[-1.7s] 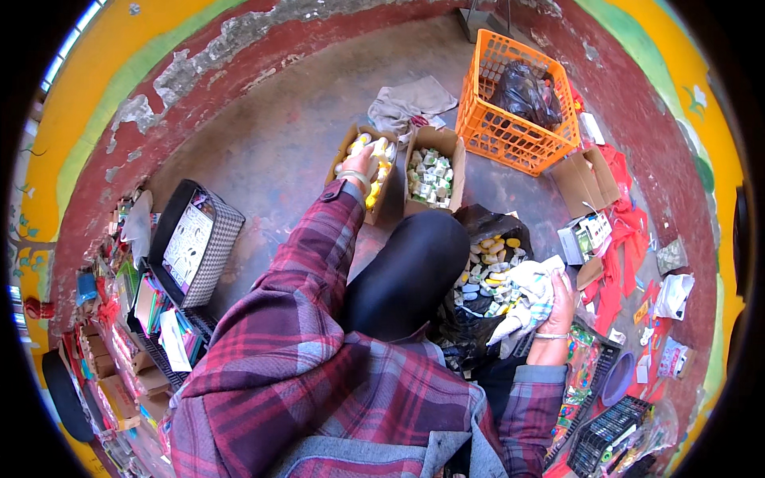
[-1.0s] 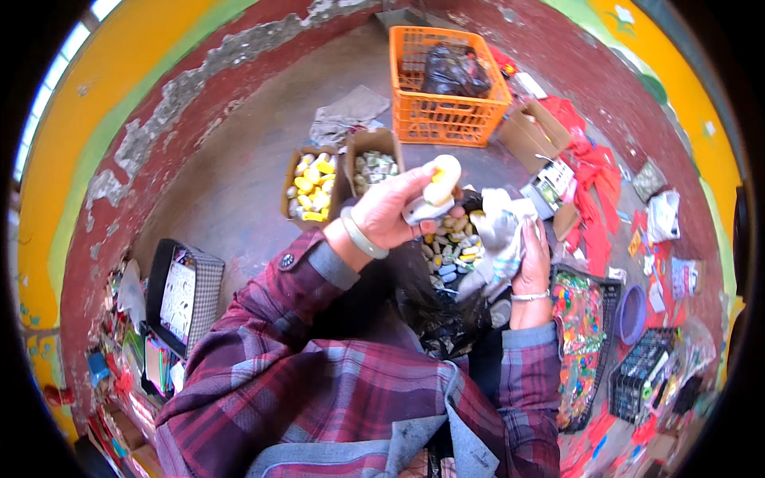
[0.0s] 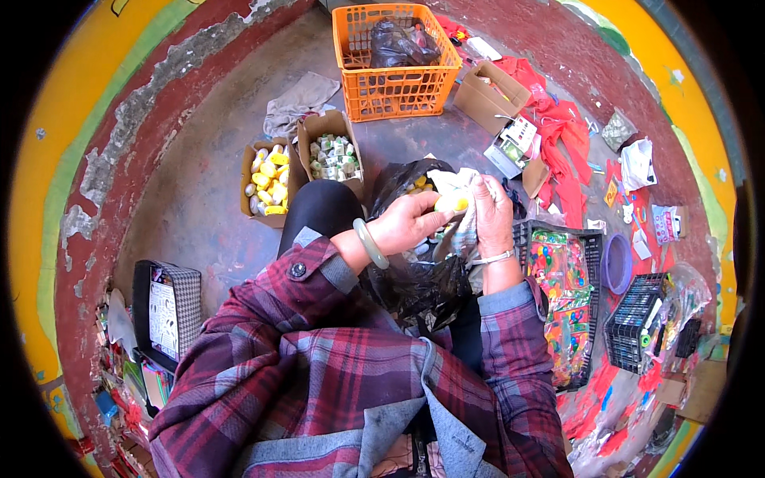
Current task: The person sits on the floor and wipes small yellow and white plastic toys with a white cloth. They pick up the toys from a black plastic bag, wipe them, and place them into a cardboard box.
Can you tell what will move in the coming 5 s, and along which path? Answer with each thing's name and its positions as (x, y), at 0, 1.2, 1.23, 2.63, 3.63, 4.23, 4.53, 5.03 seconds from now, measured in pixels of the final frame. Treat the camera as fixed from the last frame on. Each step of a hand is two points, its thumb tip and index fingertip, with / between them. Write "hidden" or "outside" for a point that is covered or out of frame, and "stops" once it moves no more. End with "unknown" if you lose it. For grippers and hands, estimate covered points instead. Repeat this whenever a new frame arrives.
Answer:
white cloth: (460, 215) (453, 224) (453, 224) (443, 236) (445, 200) (440, 226) (445, 228) (503, 221)
yellow and white oval plastic toy: (452, 204) (256, 207) (257, 207) hidden hidden hidden hidden hidden
grey and white oval plastic toy: hidden hidden hidden hidden (427, 189) (250, 182) (256, 188) hidden
left hand: (449, 215)/(448, 213) (252, 208)/(258, 212) (252, 209)/(258, 212) (434, 240)/(450, 189) (410, 167)/(436, 190) (270, 188)/(258, 172) (266, 184)/(254, 185) (408, 99)/(408, 98)
right hand: (474, 180)/(467, 180) (470, 187)/(465, 188) (470, 187)/(465, 188) (446, 197)/(446, 197) (463, 186)/(462, 172) (452, 194)/(450, 193) (455, 197)/(454, 197) (540, 186)/(522, 175)

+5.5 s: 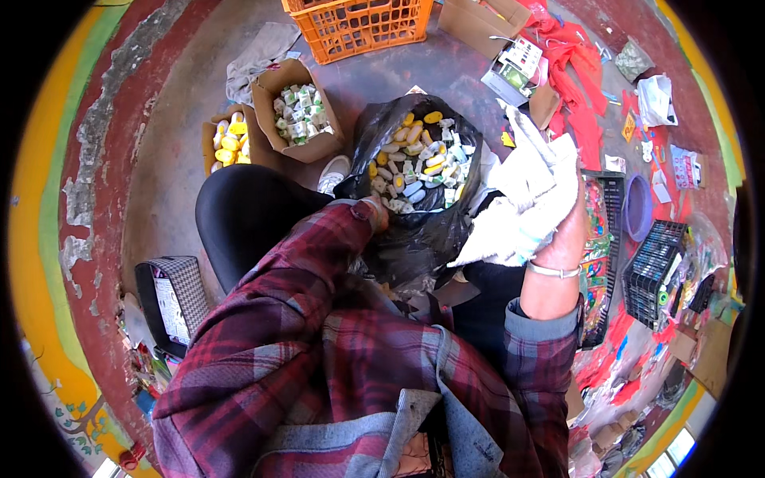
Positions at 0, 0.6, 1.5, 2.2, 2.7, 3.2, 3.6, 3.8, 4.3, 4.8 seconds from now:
white cloth: (526, 197) (517, 201) (517, 219) (519, 219) (514, 214) (517, 182) (495, 167) (491, 160) (486, 182) (481, 175)
handful of yellow and white plastic toys: hidden hidden (369, 172) (382, 167) (392, 164) (438, 132) (453, 191) (454, 195) (457, 162) (448, 146)
left hand: (388, 216)/(387, 212) (375, 174)/(372, 170) (377, 179)/(355, 180) (387, 176)/(379, 165) (401, 174)/(390, 161) (432, 117)/(455, 116) (473, 146)/(491, 158) (475, 160)/(492, 162) (477, 179)/(486, 147) (472, 174)/(471, 135)
right hand: (573, 158)/(546, 140) (562, 163)/(532, 148) (556, 187)/(530, 176) (551, 183)/(522, 174) (549, 184)/(525, 172) (568, 150)/(542, 134) (487, 163)/(501, 138) (506, 142)/(509, 134) (513, 123)/(494, 125) (481, 136)/(483, 116)

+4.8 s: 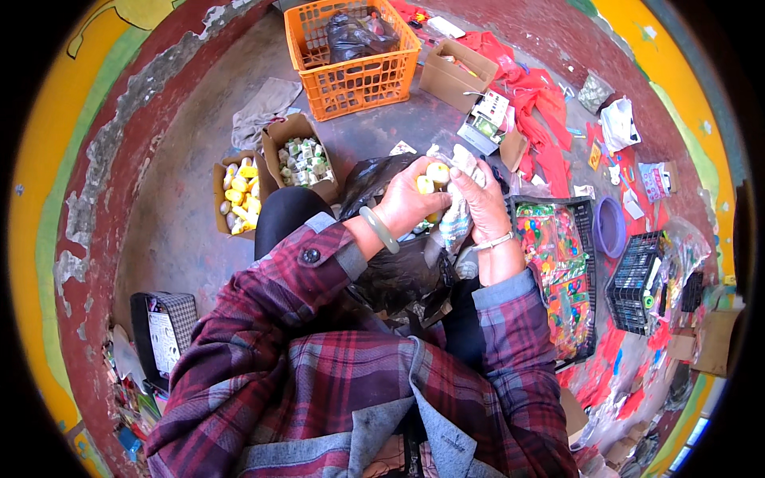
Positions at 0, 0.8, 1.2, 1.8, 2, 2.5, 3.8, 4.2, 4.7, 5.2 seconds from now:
white cloth: (459, 201) (461, 187) (449, 173) (447, 184) (451, 195) (458, 212) (434, 210) (438, 197) (429, 222) (441, 212)
handful of yellow and white plastic toys: (433, 179) (419, 187) (417, 189) (402, 171) (413, 177) (433, 178) (247, 183) (393, 213) (394, 229) (400, 214)
left hand: (452, 199)/(450, 171) (437, 172)/(439, 167) (436, 168)/(439, 159) (421, 161)/(422, 143) (433, 172)/(432, 150) (452, 200)/(449, 171) (249, 162)/(258, 160) (420, 209)/(423, 200) (423, 237)/(422, 222) (423, 209)/(424, 172)
right hand: (456, 169)/(458, 156) (471, 168)/(476, 153) (456, 170)/(467, 158) (454, 172)/(455, 163) (489, 154)/(467, 147) (476, 167)/(461, 165) (460, 170)/(445, 166) (459, 176)/(448, 159) (422, 203)/(421, 190) (459, 167)/(443, 164)

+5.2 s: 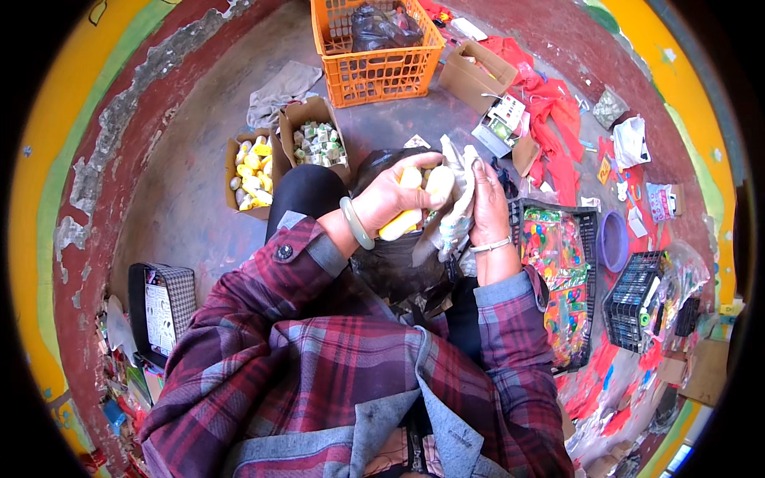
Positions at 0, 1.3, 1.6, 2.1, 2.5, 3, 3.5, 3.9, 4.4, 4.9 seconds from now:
white cloth: (455, 203) (448, 201) (450, 203) (452, 239) (456, 221) (451, 223) (432, 196) (430, 216) (453, 207) (465, 212)
handful of yellow and white plastic toys: (416, 200) (411, 201) (414, 209) (417, 200) (263, 148) (243, 203) (338, 160) (375, 159) (418, 160) (449, 180)
left hand: (440, 197)/(442, 162) (426, 173)/(437, 178) (434, 188)/(437, 179) (442, 203)/(443, 183) (257, 130)/(271, 126) (232, 190)/(233, 191) (342, 108)/(352, 117) (417, 149)/(424, 158) (447, 162)/(442, 156) (451, 173)/(457, 169)
right hand: (477, 161)/(461, 157) (457, 173)/(453, 161) (464, 171)/(457, 164) (462, 178)/(448, 172) (472, 173)/(464, 167) (464, 175)/(456, 172) (456, 170)/(450, 154) (419, 204)/(429, 170) (471, 163)/(466, 164) (497, 158)/(481, 158)

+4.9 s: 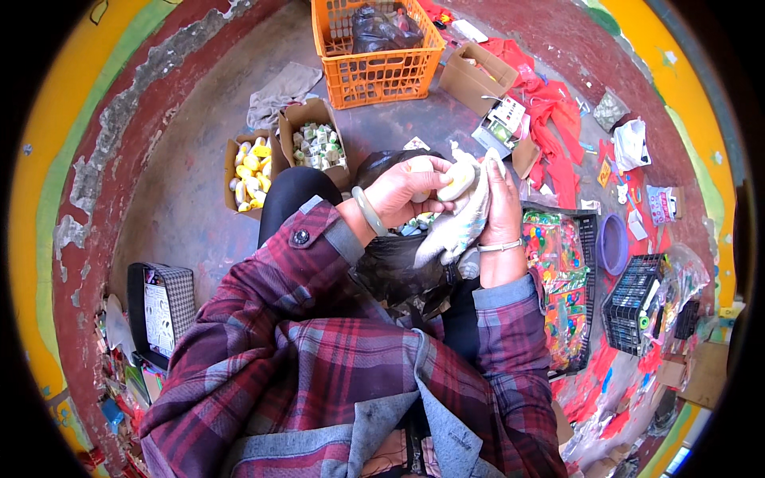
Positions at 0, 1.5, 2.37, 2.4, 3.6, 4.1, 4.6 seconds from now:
white cloth: (463, 215) (449, 233) (438, 232) (438, 233) (447, 223) (421, 218) (436, 229)
handful of yellow and white plastic toys: (447, 183) (251, 137) (263, 152) (265, 147) (410, 193) (413, 205) (231, 176)
left hand: (449, 176)/(455, 172) (253, 144)/(250, 136) (250, 142)/(268, 135) (253, 138)/(273, 130) (401, 168)/(426, 183) (408, 178)/(424, 194) (231, 174)/(233, 171)
right hand: (496, 161)/(479, 160) (457, 178)/(454, 174) (437, 187)/(437, 182) (437, 186)/(437, 182) (460, 171)/(452, 173) (429, 189)/(427, 173) (437, 187)/(438, 181)

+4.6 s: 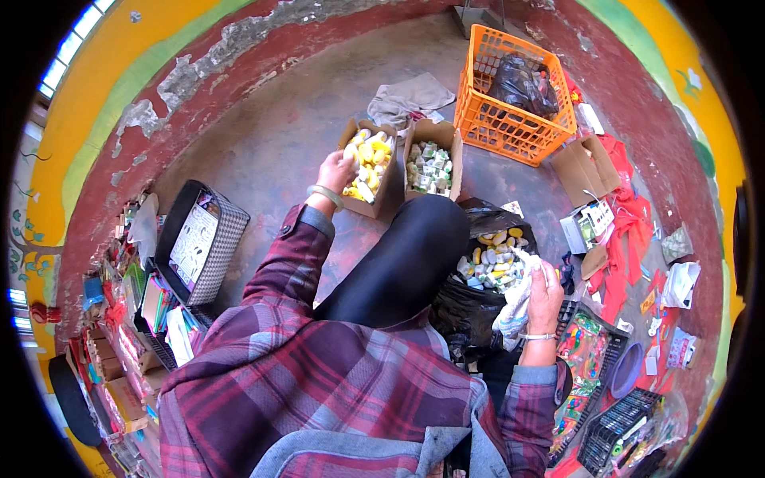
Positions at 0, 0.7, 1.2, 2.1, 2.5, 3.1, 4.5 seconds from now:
white cloth: (516, 301) (531, 297) (571, 318) (571, 339) (568, 337) (571, 333) (570, 307)
left hand: (352, 155)/(353, 152) (365, 149)/(359, 153) (514, 241)/(515, 238) (462, 242)/(462, 238) (449, 258)/(460, 252) (463, 255)/(459, 252) (570, 298)/(575, 294)
right hand: (537, 267)/(536, 261) (560, 267)/(551, 260) (617, 296)/(601, 282) (609, 319)/(589, 305) (605, 319)/(584, 305) (607, 314)/(585, 302) (591, 286)/(594, 280)

